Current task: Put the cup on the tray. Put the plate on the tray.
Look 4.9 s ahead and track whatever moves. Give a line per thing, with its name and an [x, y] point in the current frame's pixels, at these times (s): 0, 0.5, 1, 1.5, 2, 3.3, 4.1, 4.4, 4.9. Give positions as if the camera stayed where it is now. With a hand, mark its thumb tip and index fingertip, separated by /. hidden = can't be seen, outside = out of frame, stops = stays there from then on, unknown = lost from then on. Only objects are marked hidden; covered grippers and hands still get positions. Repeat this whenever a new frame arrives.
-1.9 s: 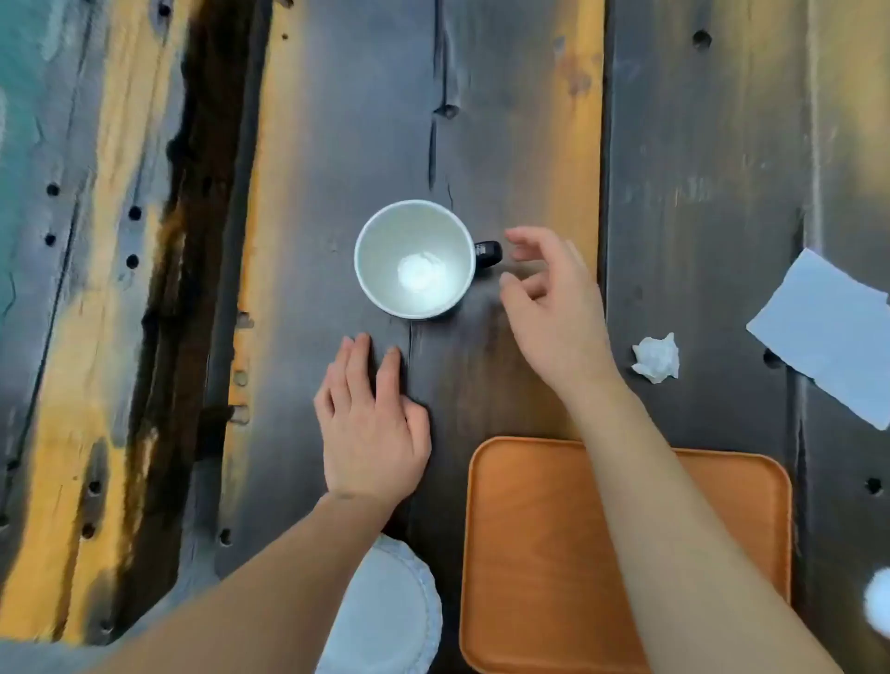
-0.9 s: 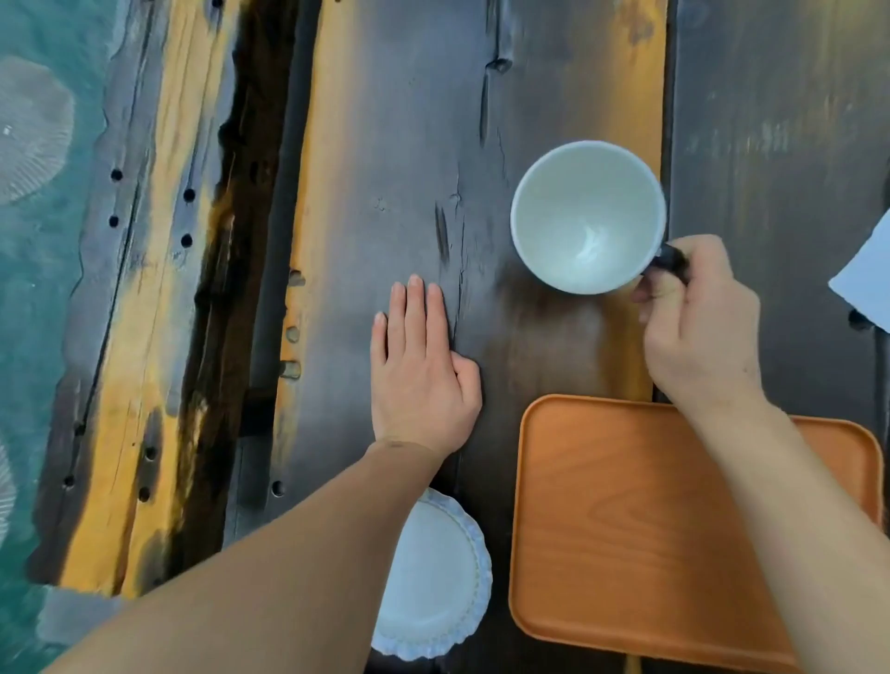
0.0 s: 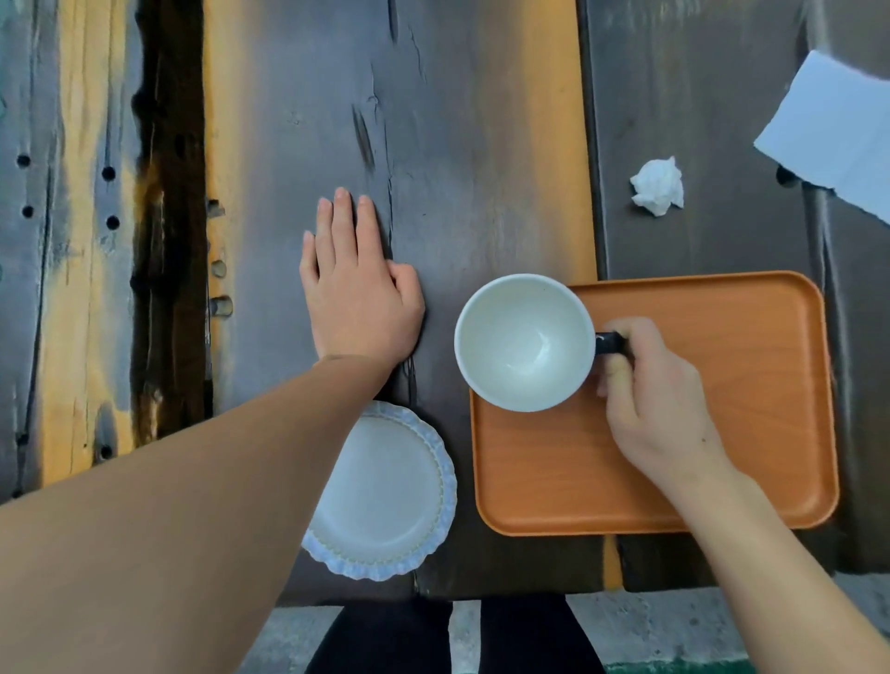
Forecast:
white plate with blue scalloped rim: [374, 491] [374, 491] [374, 491] [374, 491] [369, 505] [561, 467] [555, 466] [562, 463] [562, 463]
left hand: [385, 263]/[353, 201] [382, 263]/[353, 199] [384, 263]/[354, 201] [385, 262]/[356, 201] [385, 263]/[358, 202] [382, 263]/[358, 203] [389, 258]/[366, 216] [478, 148]/[468, 147] [563, 115]/[555, 64]
right hand: [607, 355]/[591, 345] [598, 343]/[588, 331] [513, 453]/[529, 423] [418, 458]/[433, 434] [417, 501]/[417, 456] [627, 420]/[616, 397] [622, 426]/[607, 403] [657, 377]/[657, 386] [701, 173]/[707, 140]

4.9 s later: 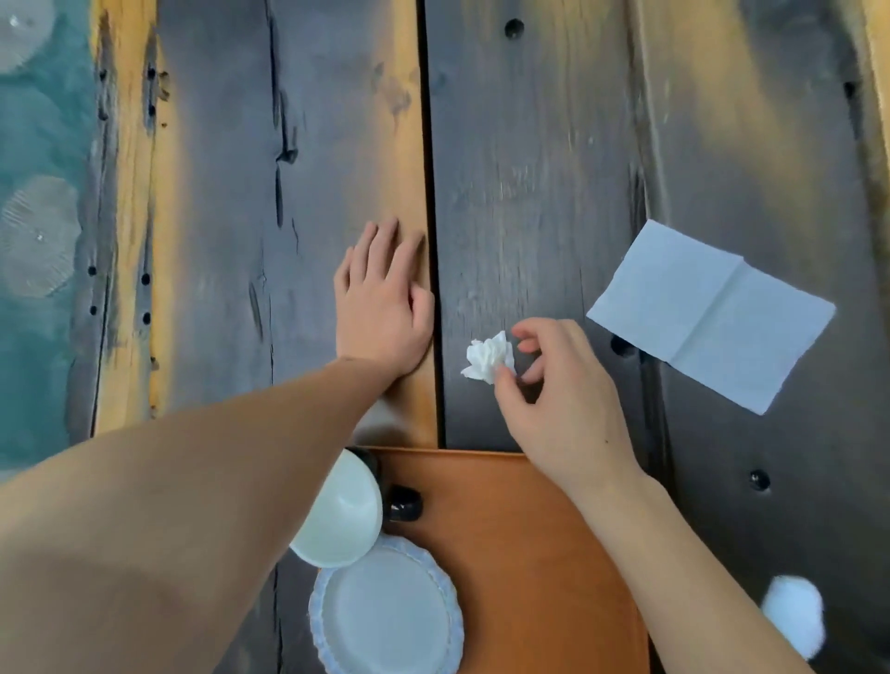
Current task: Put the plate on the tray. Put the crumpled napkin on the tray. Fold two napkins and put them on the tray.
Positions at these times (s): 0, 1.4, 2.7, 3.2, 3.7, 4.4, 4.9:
crumpled white napkin ball: [488, 357] [454, 500] [446, 495] stops
left hand: [412, 289]/[412, 238] [414, 287]/[416, 235] outside unknown
right hand: [500, 367]/[512, 333] [449, 502]/[453, 491] outside unknown

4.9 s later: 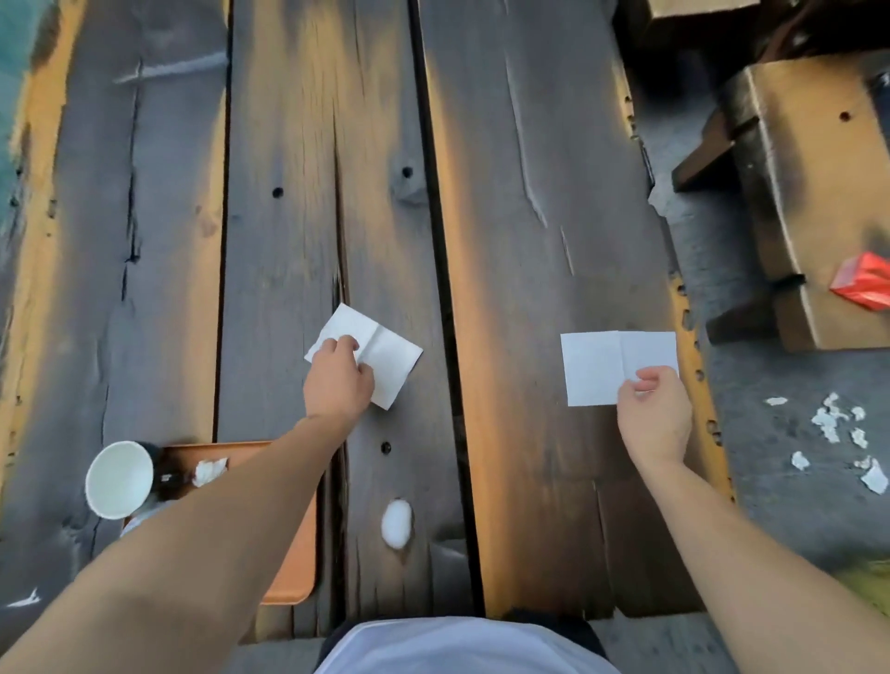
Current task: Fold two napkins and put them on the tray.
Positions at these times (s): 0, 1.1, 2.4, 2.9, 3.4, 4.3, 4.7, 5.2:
white paper napkin: [366, 354] [365, 359] [304, 575] outside [160, 636] [270, 546] [270, 531] [270, 531]
white paper napkin: [619, 367] [618, 371] [449, 549] [292, 653] [275, 618] [307, 611] [266, 582] [261, 554]
left hand: [357, 364]/[352, 350] [359, 349]/[364, 360] [275, 570]/[289, 573] outside [141, 635]/[142, 651] [245, 516]/[252, 514] [241, 442]/[239, 436] [291, 374]/[296, 347]
right hand: [633, 381]/[640, 373] [615, 372]/[615, 378] [450, 549]/[447, 561] [306, 653]/[300, 669] [288, 609]/[280, 612] [319, 606]/[311, 604] [279, 570]/[270, 566] [278, 540]/[290, 537]

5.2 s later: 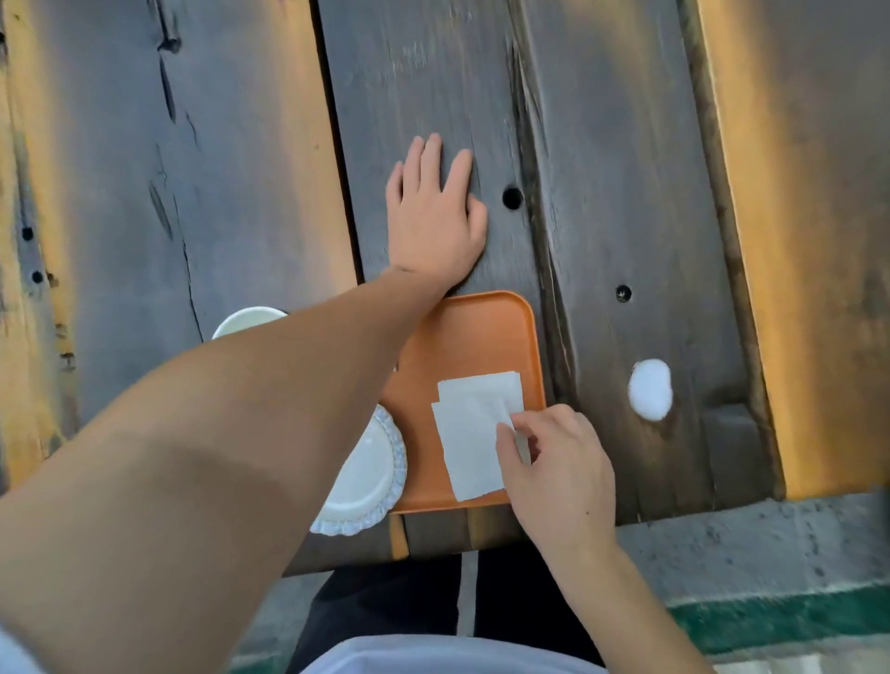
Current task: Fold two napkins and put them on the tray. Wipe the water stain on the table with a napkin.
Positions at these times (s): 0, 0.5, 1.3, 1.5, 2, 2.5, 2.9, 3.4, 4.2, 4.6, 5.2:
white paper napkin: [477, 445] [476, 442] [648, 435] [792, 326] [692, 352] [656, 395] [648, 394] [643, 382] [645, 266] [631, 304] [618, 312]
left hand: [466, 199]/[458, 163] [463, 198]/[457, 162] [527, 197]/[532, 160] [553, 188]/[555, 144] [548, 191]/[551, 143] [543, 191]/[545, 147] stops
right hand: [502, 424]/[511, 420] [501, 413]/[511, 415] [676, 405]/[675, 410] [799, 329]/[815, 328] [663, 384]/[666, 351] [640, 427]/[653, 402] [631, 406]/[661, 372] [649, 376]/[654, 365] [678, 265]/[671, 262] [640, 323]/[640, 314] [635, 314]/[634, 319]

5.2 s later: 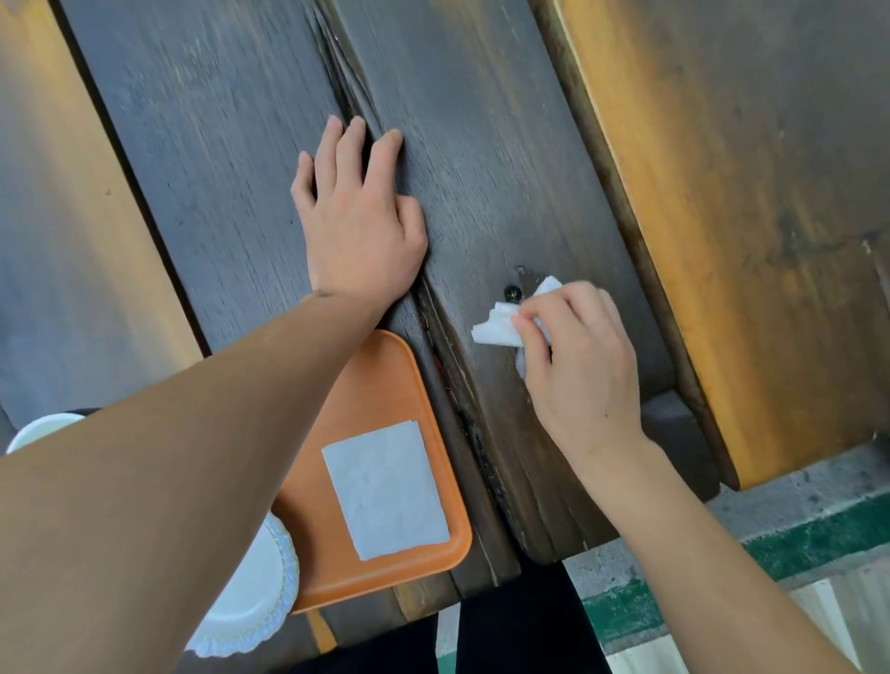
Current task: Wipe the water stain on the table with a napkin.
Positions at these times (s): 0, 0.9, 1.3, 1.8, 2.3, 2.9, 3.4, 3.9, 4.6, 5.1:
white paper napkin: [512, 317] [578, 241] [605, 269] [577, 472] [619, 376] [604, 222] [572, 341] [639, 347] [631, 475] [619, 370]
right hand: [529, 316]/[531, 321] [603, 232]/[583, 217] [625, 285]/[606, 264] [586, 492]/[568, 471] [643, 387]/[641, 367] [614, 234]/[613, 209] [584, 360]/[583, 354] [642, 370]/[639, 358] [622, 501]/[621, 490] [626, 390]/[620, 383]

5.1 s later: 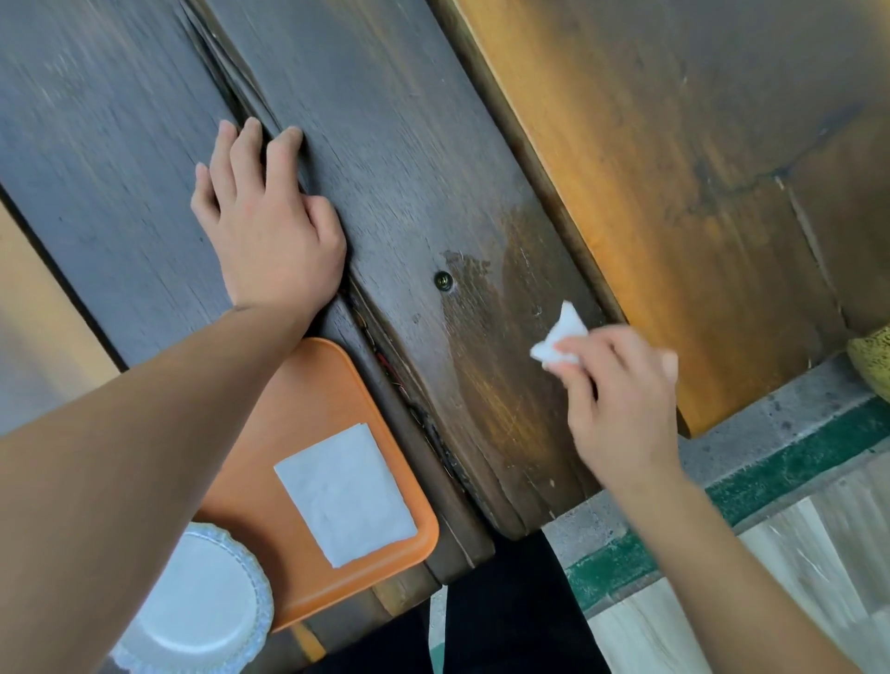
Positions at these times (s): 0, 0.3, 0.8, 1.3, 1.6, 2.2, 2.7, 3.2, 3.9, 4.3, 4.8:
white paper napkin: [560, 339] [574, 247] [585, 461] [475, 370] [601, 332] [547, 313] [508, 253] [549, 316] [502, 398] [537, 441] [526, 407]
right hand: [569, 358]/[563, 352] [572, 265]/[576, 258] [611, 485]/[586, 470] [501, 393]/[483, 396] [596, 348]/[591, 348] [539, 340]/[535, 344] [504, 258]/[507, 265] [540, 333]/[544, 332] [513, 424]/[500, 414] [562, 453]/[538, 442] [530, 417]/[538, 394]

